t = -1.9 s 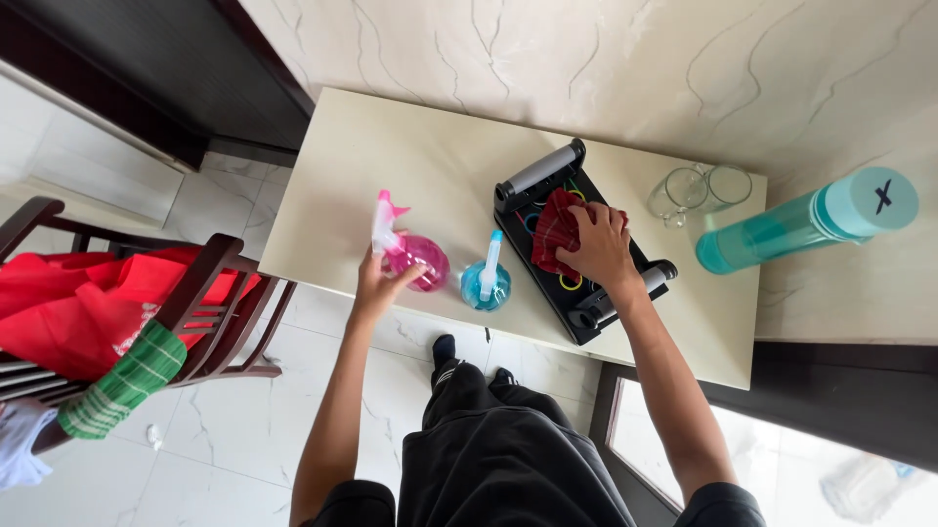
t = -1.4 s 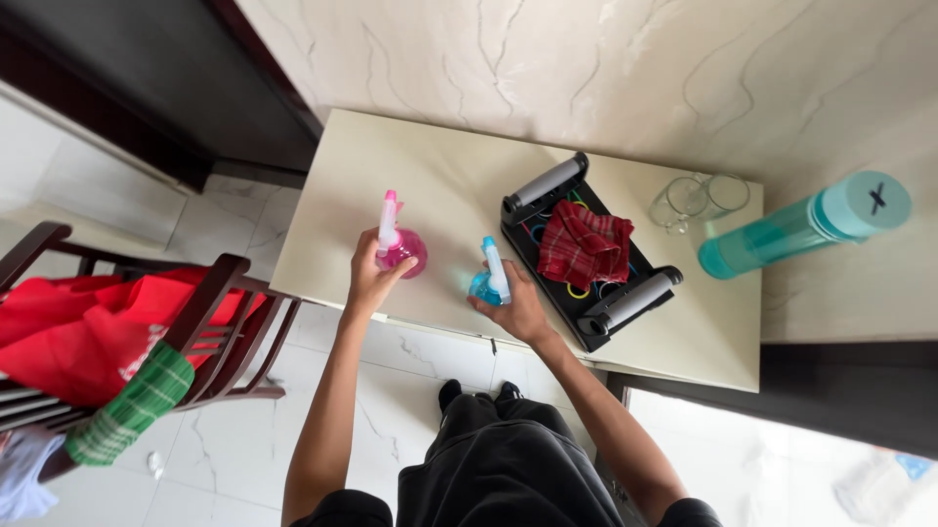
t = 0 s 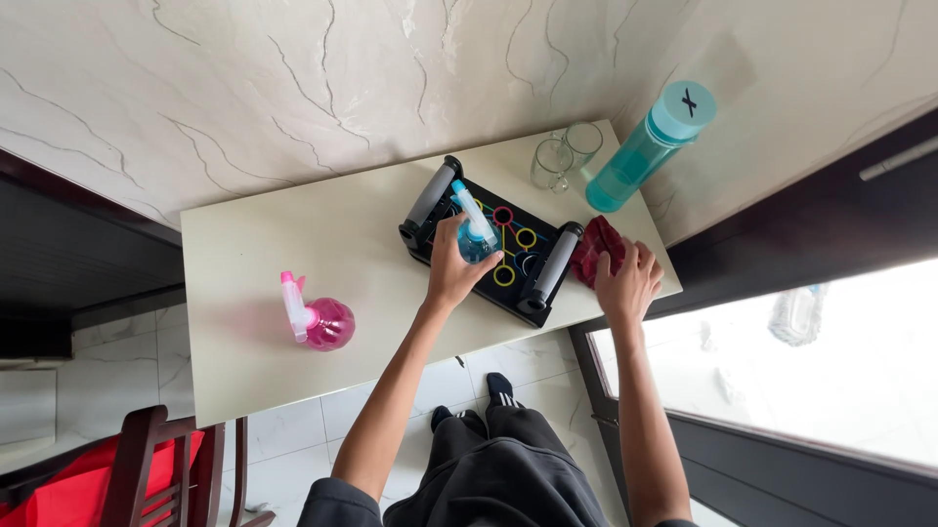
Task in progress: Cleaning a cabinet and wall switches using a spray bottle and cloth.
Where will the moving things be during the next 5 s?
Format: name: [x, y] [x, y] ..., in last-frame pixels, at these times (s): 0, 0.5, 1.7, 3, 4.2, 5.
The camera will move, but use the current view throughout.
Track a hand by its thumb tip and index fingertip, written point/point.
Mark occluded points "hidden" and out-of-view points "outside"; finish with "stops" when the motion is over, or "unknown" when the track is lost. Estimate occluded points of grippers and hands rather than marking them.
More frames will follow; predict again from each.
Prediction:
blue spray bottle: [476, 236] [479, 239] [506, 414] outside outside outside
red plaid cloth: [598, 250] [599, 281] stops
black push-up board with handles: [495, 244] [495, 244] [490, 416] outside outside outside
left hand: [499, 255]/[468, 215] [399, 209]/[394, 204] [426, 463]/[442, 446] outside outside outside
right hand: [600, 258]/[623, 241] [543, 281]/[556, 261] [525, 347]/[516, 333] outside outside outside

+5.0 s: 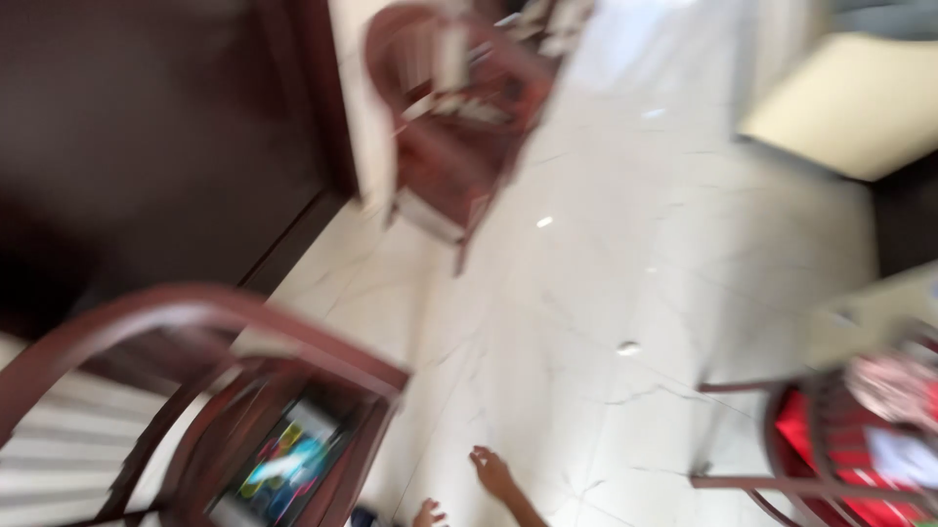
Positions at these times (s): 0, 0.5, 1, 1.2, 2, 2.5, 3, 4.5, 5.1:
clear glass mug: outside outside outside outside hidden outside outside outside [168, 450]
clear glass mug: hidden hidden hidden hidden hidden outside outside [438, 504] [222, 411]
left hand: [431, 484]/[440, 483] outside outside outside unknown
right hand: [475, 452]/[473, 450] outside outside outside unknown

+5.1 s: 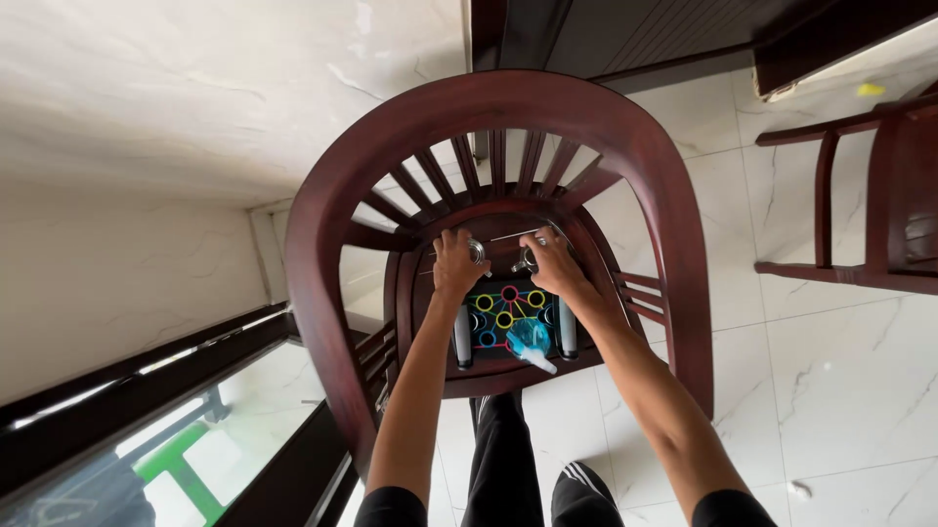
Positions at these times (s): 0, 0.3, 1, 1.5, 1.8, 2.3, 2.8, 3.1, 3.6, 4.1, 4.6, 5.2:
clear glass mug: [529, 258] [511, 252] [533, 239] stops
left hand: [488, 266]/[469, 235] [492, 266]/[481, 234] [628, 275]/[630, 264] outside outside outside outside outside outside outside outside outside/[475, 523]
right hand: [535, 276]/[525, 242] [528, 270]/[506, 242] [624, 323]/[639, 327] outside outside outside outside outside outside outside outside outside

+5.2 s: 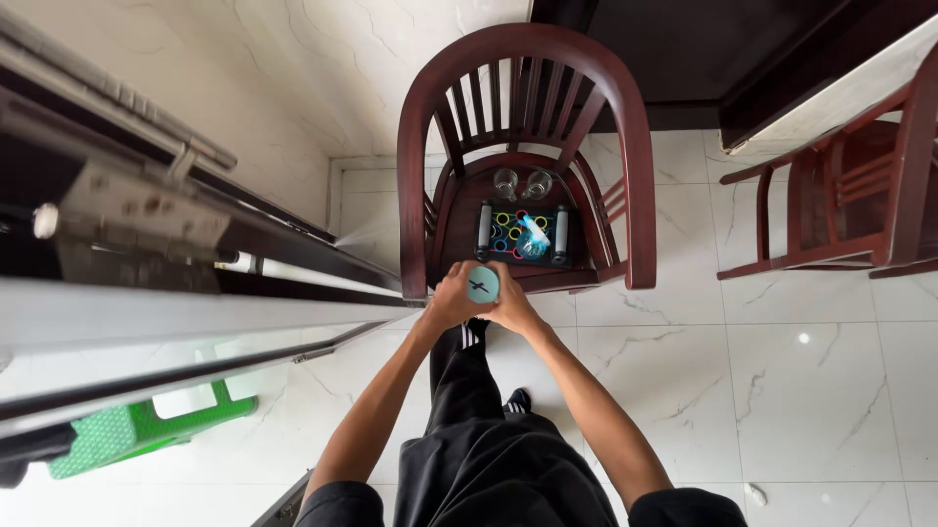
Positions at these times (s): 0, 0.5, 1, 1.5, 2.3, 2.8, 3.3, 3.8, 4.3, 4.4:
teal water bottle: [481, 287] [457, 226] [468, 208] hidden hidden hidden hidden hidden hidden hidden
left hand: [494, 307]/[482, 263] [465, 247]/[451, 214] [473, 225]/[469, 192] [765, 419]/[760, 418] outside outside outside outside outside outside
right hand: [473, 312]/[488, 262] [528, 247]/[545, 228] [540, 263]/[551, 254] [772, 456]/[777, 436] outside outside outside outside outside outside

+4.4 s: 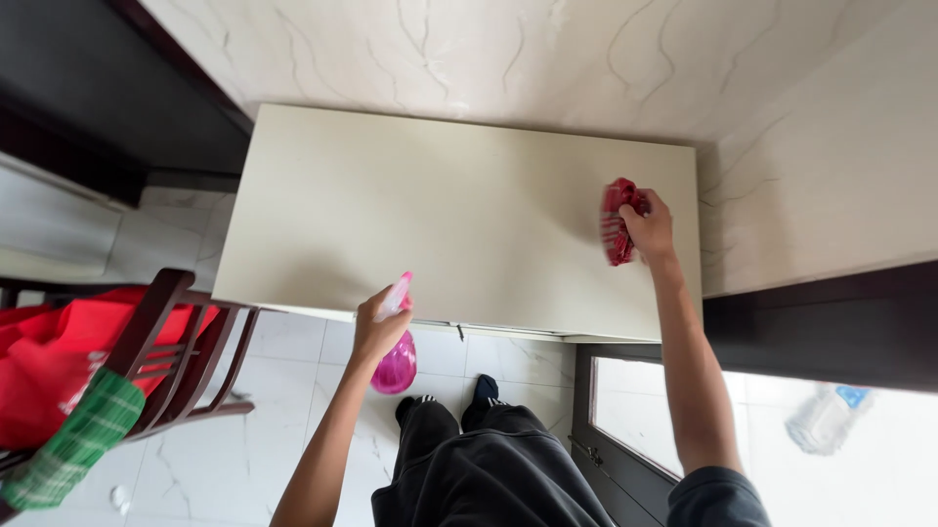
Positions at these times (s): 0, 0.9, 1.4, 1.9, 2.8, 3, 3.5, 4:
pink spray bottle: [394, 351] [239, 412] [218, 402] [234, 365] [393, 312] [452, 319] [281, 352] [149, 427]
red plaid cloth: [621, 221] [474, 221] [552, 261] [532, 283] [547, 367] [600, 433] [557, 303] [297, 278]
left hand: [408, 308]/[412, 300] [270, 370]/[279, 351] [255, 364]/[260, 336] [260, 308]/[265, 302] [445, 279]/[457, 274] [501, 289]/[510, 284] [318, 310]/[327, 271] [177, 382]/[183, 359]
right hand: [624, 210]/[630, 195] [439, 224]/[456, 196] [500, 240]/[523, 221] [488, 281]/[502, 254] [533, 366]/[544, 356] [599, 434]/[602, 425] [528, 292]/[542, 279] [256, 304]/[243, 276]

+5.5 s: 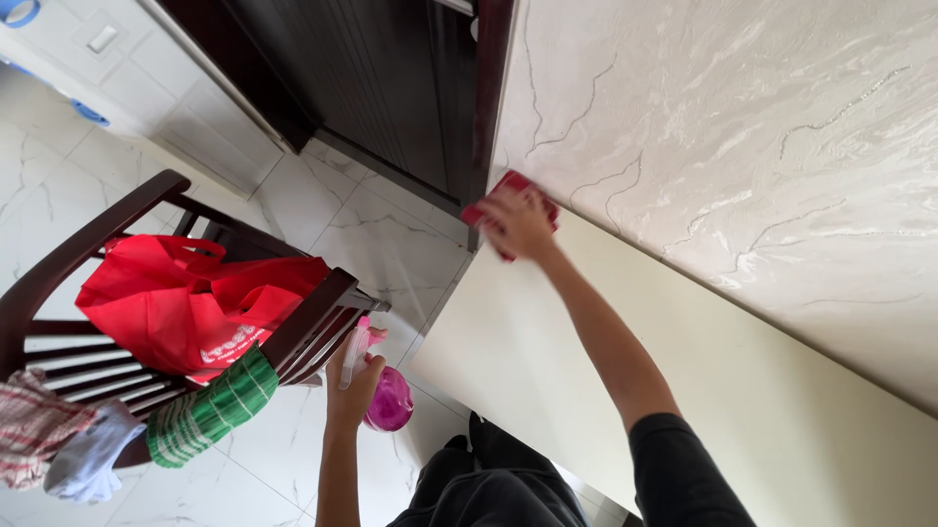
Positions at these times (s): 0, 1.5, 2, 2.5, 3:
pink spray bottle: [381, 392] [308, 407] [346, 383] [344, 331] [356, 396]
red plaid cloth: [510, 212] [609, 355] [454, 346] [622, 470] [486, 393]
left hand: [377, 363]/[381, 333] [326, 372]/[340, 332] [359, 368]/[373, 330] [361, 345]/[375, 308] [376, 367]/[398, 327]
right hand: [478, 236]/[474, 214] [570, 330]/[595, 312] [420, 338]/[441, 309] [611, 432]/[649, 430] [462, 391]/[484, 357]

